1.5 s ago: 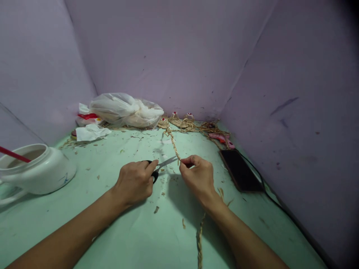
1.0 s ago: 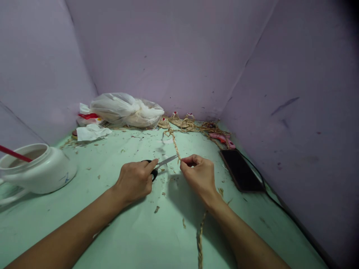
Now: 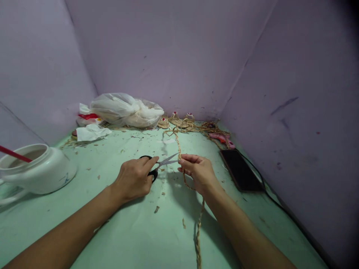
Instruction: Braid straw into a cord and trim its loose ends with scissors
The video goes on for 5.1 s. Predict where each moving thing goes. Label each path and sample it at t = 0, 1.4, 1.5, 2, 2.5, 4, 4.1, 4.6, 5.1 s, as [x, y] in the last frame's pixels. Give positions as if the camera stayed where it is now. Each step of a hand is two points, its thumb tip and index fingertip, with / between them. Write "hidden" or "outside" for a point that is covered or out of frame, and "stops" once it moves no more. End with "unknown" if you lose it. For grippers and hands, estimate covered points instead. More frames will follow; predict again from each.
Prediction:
black-handled scissors: [159, 164] [154, 157] [150, 157] [149, 158] [159, 166] [147, 156] [148, 156] [156, 156] [158, 154]
braided straw cord: [181, 159] [172, 166] [169, 168] [162, 172] [176, 164] [155, 184] [155, 184] [160, 175] [152, 180]
left hand: [149, 173]/[158, 159] [160, 168]/[156, 160] [159, 165]/[154, 158] [156, 166]/[153, 158] [152, 178]/[158, 160] [153, 161]/[151, 155] [156, 160]/[153, 156] [163, 163]/[159, 156] [165, 167]/[162, 156]
right hand: [178, 161]/[181, 158] [170, 169]/[172, 165] [169, 172]/[169, 169] [164, 179]/[164, 176] [176, 166]/[174, 163] [157, 199]/[151, 190] [156, 201]/[150, 192] [163, 173]/[160, 171] [169, 168]/[167, 169]

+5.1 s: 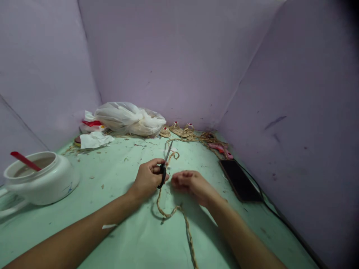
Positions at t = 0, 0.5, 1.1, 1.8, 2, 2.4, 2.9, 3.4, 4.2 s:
black-handled scissors: [165, 164] [174, 188] [168, 171] [156, 165] [165, 172] [164, 174] [163, 173] [160, 166] [162, 172]
braided straw cord: [160, 191] [170, 171] [169, 174] [175, 173] [176, 171] [177, 172] [177, 173] [177, 170] [178, 170]
left hand: [173, 177]/[168, 166] [163, 199]/[175, 198] [164, 182]/[168, 171] [162, 172]/[158, 166] [159, 183]/[163, 171] [157, 183]/[162, 170] [154, 182]/[162, 169] [155, 178]/[159, 165] [153, 177]/[162, 167]
right hand: [175, 178]/[173, 179] [169, 136]/[168, 135] [170, 168]/[170, 171] [173, 173]/[170, 171] [175, 171]/[173, 171] stops

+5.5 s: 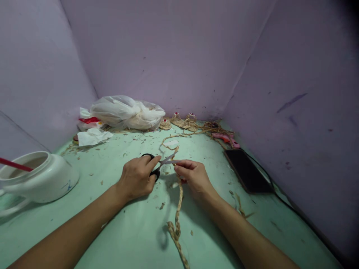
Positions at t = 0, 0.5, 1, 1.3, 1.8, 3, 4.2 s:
black-handled scissors: [160, 164] [161, 165] [160, 166] [160, 166] [149, 152] [148, 152] [151, 148]
braided straw cord: [177, 168] [176, 169] [175, 168] [176, 168] [172, 171] [162, 173] [166, 169]
left hand: [152, 173]/[159, 158] [151, 174]/[161, 159] [149, 173]/[161, 160] [149, 173]/[160, 161] [158, 162]/[153, 154] [160, 160]/[154, 150] [163, 155]/[159, 150]
right hand: [174, 167]/[172, 165] [175, 171]/[170, 166] [175, 169]/[170, 166] [176, 170]/[171, 166] [173, 175]/[169, 171] [161, 178]/[160, 177] [166, 172]/[165, 172]

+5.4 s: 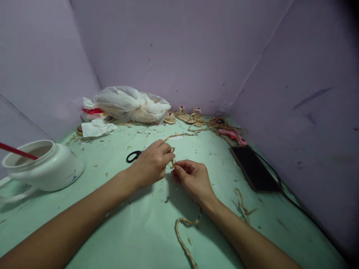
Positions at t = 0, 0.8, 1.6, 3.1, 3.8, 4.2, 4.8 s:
black-handled scissors: [140, 153] [140, 153] [146, 151] [157, 139] [171, 155] [169, 157] [162, 142]
braided straw cord: [173, 164] [172, 167] [178, 164] [184, 161] [186, 157] [186, 157] [182, 160]
left hand: [166, 160]/[174, 161] [168, 165]/[166, 164] [137, 161]/[141, 158] [166, 146]/[160, 141] [159, 165]/[169, 153] [156, 164]/[169, 153] [162, 154]/[164, 145]
right hand: [173, 165]/[172, 168] [169, 167]/[171, 170] [177, 162]/[177, 162] [182, 162]/[180, 159] [187, 163]/[183, 161] [188, 161]/[181, 157] [180, 162]/[180, 160]

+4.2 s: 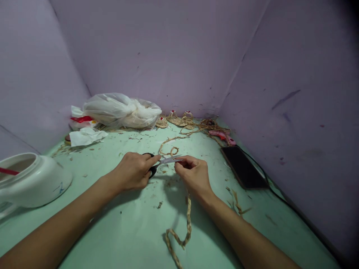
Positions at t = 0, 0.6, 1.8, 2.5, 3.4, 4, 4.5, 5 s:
black-handled scissors: [159, 162] [151, 148] [144, 150] [147, 152] [148, 154] [148, 154] [148, 153] [153, 158]
braided straw cord: [176, 161] [172, 164] [164, 167] [160, 171] [164, 172] [163, 171] [164, 172] [163, 169]
left hand: [147, 170]/[160, 158] [152, 160]/[155, 151] [158, 155]/[150, 149] [159, 157]/[152, 153] [160, 163]/[153, 151] [159, 162]/[152, 151] [161, 163]/[153, 150] [164, 169]/[158, 155]
right hand: [178, 166]/[171, 162] [170, 167]/[170, 165] [162, 171]/[161, 165] [162, 175]/[158, 171] [165, 177]/[164, 178] [160, 176]/[161, 175] [158, 179]/[161, 182] [167, 164]/[165, 162]

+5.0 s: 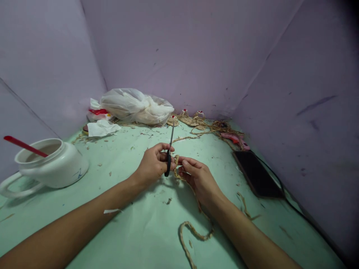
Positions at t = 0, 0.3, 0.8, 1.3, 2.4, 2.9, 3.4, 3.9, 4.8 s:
black-handled scissors: [169, 154] [172, 156] [173, 161] [170, 162] [172, 163] [169, 163] [164, 152] [168, 159] [172, 163]
braided straw cord: [177, 166] [178, 164] [184, 167] [182, 167] [184, 167] [185, 166] [185, 163] [187, 160] [184, 166]
left hand: [179, 166]/[173, 151] [183, 168]/[175, 156] [161, 171]/[171, 157] [159, 170]/[171, 156] [160, 171]/[172, 157] [156, 168]/[169, 156] [159, 162]/[167, 155] [160, 168]/[169, 157] [160, 172]/[170, 155]

